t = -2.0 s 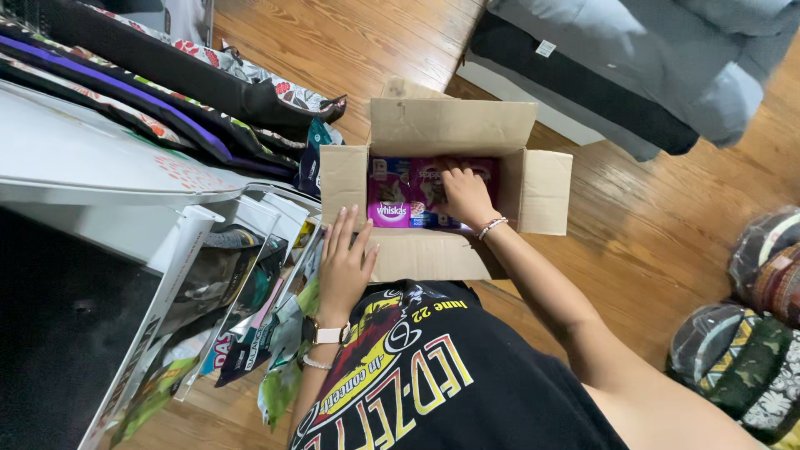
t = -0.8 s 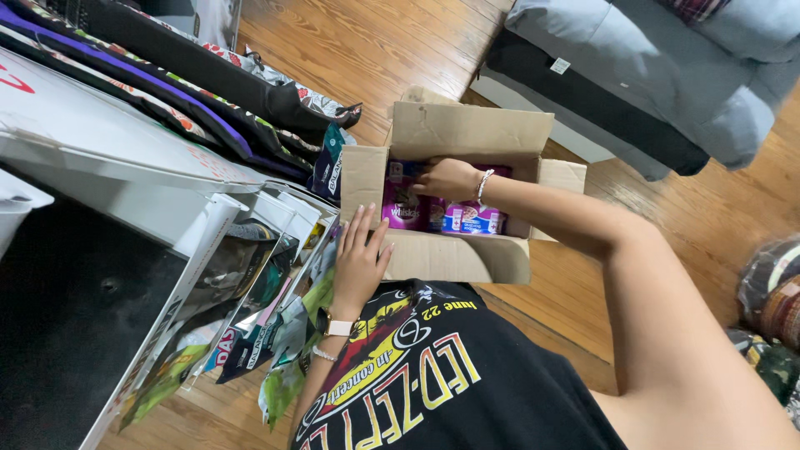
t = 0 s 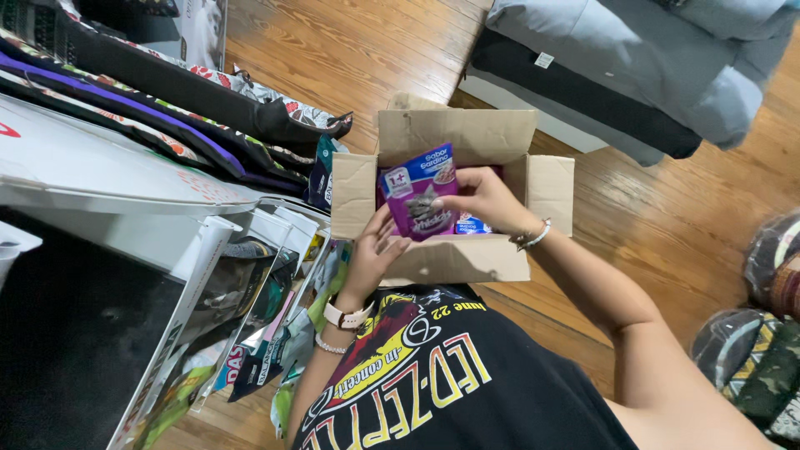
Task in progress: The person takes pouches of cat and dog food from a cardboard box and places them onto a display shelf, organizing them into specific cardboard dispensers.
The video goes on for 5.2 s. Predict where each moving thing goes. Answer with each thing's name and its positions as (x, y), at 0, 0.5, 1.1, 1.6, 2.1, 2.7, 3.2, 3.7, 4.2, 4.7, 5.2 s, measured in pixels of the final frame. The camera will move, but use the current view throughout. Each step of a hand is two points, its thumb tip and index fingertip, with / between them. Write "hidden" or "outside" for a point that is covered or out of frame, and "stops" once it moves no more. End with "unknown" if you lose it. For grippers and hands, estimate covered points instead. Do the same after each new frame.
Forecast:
purple Whiskas pouch: (420, 191) (377, 208) (372, 212) (372, 211) (366, 205) hidden hidden hidden hidden hidden hidden
purple Whiskas pouch: (472, 222) (472, 222) (479, 213) (476, 212) (443, 196) (349, 228) (238, 301) outside hidden hidden hidden
left hand: (417, 241)/(396, 198) (369, 220)/(375, 219) (366, 223)/(374, 224) (361, 222)/(370, 219) (354, 221)/(360, 211) (374, 246)/(358, 232) (276, 297)/(234, 267) (153, 426)/(50, 408) unknown
right hand: (427, 211)/(431, 200) (423, 178)/(420, 181) (461, 188)/(460, 192) (467, 191)/(474, 197) (455, 194)/(460, 180) (360, 229)/(364, 210) (274, 262)/(282, 225) (144, 354)/(94, 326) unknown

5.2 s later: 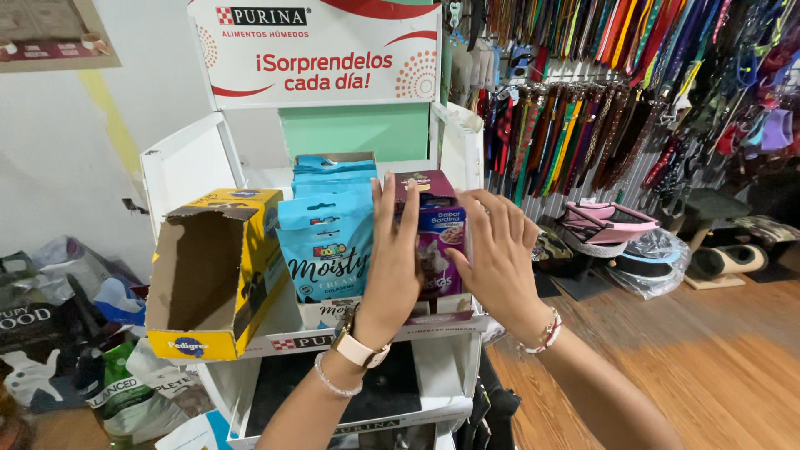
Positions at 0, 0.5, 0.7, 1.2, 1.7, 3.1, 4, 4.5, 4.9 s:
purple Whiskas pouch: (440, 247) (419, 236) (416, 233) (420, 227) (430, 234) (409, 242) hidden hidden hidden
left hand: (398, 258)/(413, 179) (407, 304)/(414, 275) (428, 317)/(405, 297) (429, 309)/(411, 306) (433, 313)/(413, 312) (463, 443)/(478, 420) outside outside outside
right hand: (450, 250)/(461, 193) (426, 274)/(422, 281) (416, 282)/(407, 289) (410, 270)/(413, 275) (439, 272)/(439, 281) outside outside outside outside

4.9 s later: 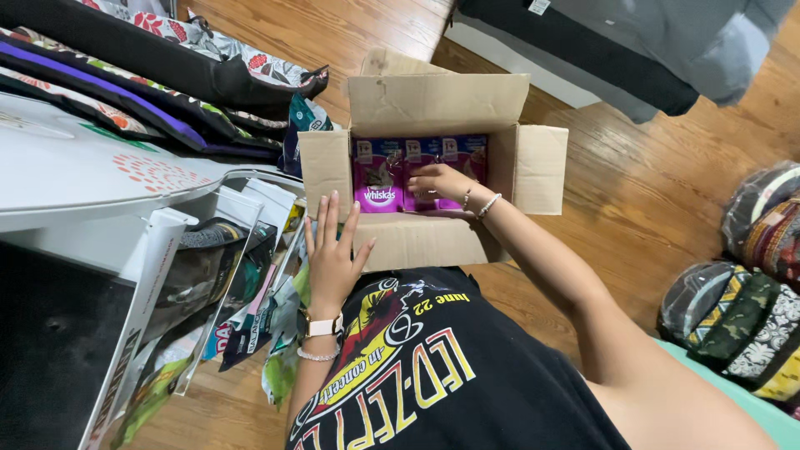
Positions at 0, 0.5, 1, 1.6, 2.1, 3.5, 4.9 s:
purple Whiskas pouch: (378, 177) (377, 179) (382, 187) (361, 223) (306, 263) (316, 241) (315, 245)
purple Whiskas pouch: (466, 160) (466, 160) (466, 160) (466, 160) (466, 160) (447, 166) (364, 225)
left hand: (375, 239)/(359, 204) (376, 238)/(358, 204) (376, 239)/(358, 203) (309, 276)/(333, 207) (251, 254)/(330, 203) (257, 252)/(310, 190) (268, 238)/(308, 200)
right hand: (409, 180)/(413, 173) (391, 184)/(397, 177) (390, 185)/(395, 179) (387, 233)/(375, 222) (359, 264)/(356, 257) (448, 178)/(473, 168) (377, 228)/(371, 204)

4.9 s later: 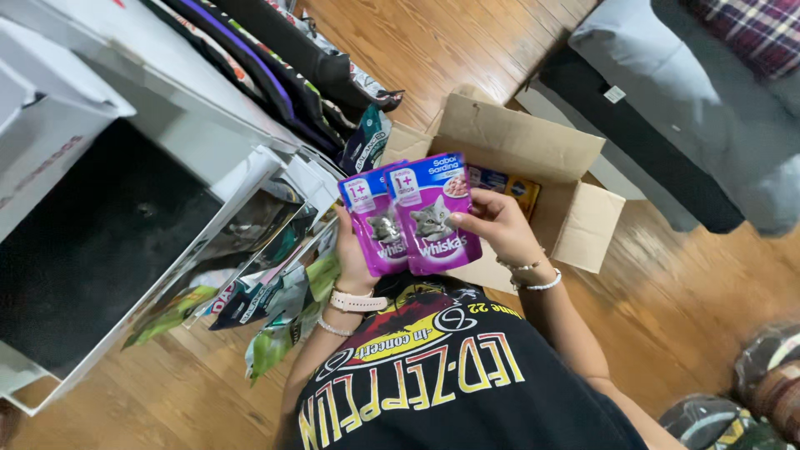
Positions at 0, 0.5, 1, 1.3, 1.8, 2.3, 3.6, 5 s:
purple Whiskas pouch: (374, 222) hidden hidden hidden hidden hidden (240, 258) hidden
purple Whiskas pouch: (434, 212) (391, 227) (375, 215) (382, 212) (383, 213) (378, 214) hidden hidden
purple Whiskas pouch: (488, 181) (488, 181) (488, 181) (488, 181) (480, 195) (481, 191) (229, 356) hidden
left hand: (334, 204)/(377, 185) (379, 217)/(403, 197) (362, 212)/(379, 174) (364, 209)/(381, 173) (366, 210)/(384, 174) (370, 197)/(375, 180) (258, 263)/(239, 239) unknown
right hand: (440, 221)/(440, 200) (407, 230)/(433, 221) (502, 205)/(509, 201) (497, 212)/(500, 210) (477, 207)/(487, 207) (472, 198)/(473, 193) (334, 252)/(325, 220) unknown

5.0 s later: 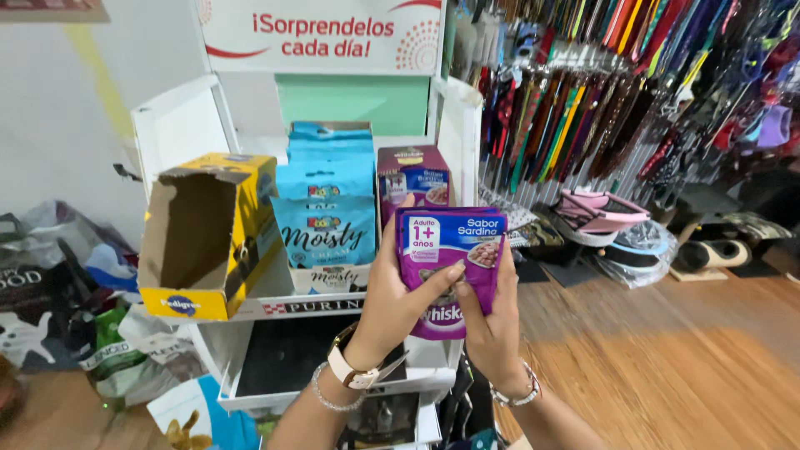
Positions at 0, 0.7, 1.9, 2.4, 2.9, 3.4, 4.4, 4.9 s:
purple Whiskas pouch: (450, 271) (426, 206) (434, 218) (415, 222) (415, 225) (424, 221) (421, 247) (421, 247)
left hand: (457, 269)/(414, 198) (440, 191)/(380, 128) (407, 239)/(431, 162) (436, 307)/(411, 277) (409, 289)/(407, 274) (422, 281)/(414, 273) (403, 281)/(409, 278) (325, 334)/(326, 324)
right hand: (464, 284)/(502, 240) (439, 211)/(475, 153) (438, 264)/(443, 188) (412, 265)/(418, 279) (425, 318)/(423, 280) (441, 285)/(445, 277) (429, 286)/(426, 282) (383, 340)/(377, 333)

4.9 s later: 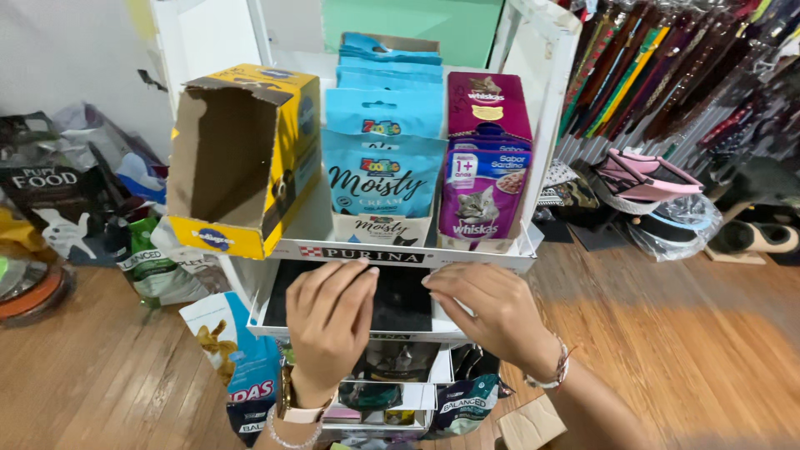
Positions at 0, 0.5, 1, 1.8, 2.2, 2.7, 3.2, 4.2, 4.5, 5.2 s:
yellow Pedigree cardboard dispenser: (244, 160) (244, 160) (277, 163) (285, 164) (285, 164) hidden hidden hidden hidden hidden
yellow Pedigree pouch: hidden hidden hidden outside outside outside outside outside outside (530, 448)
left hand: (372, 281)/(374, 271) (200, 238)/(151, 196) (253, 255)/(207, 207) (324, 371)/(325, 337) (470, 443)/(486, 420) outside outside outside outside (539, 440)/(532, 438)
right hand: (433, 294)/(427, 287) (296, 284)/(301, 233) (287, 262)/(331, 207) (365, 355)/(383, 323) outside/(530, 430) outside outside outside outside outside

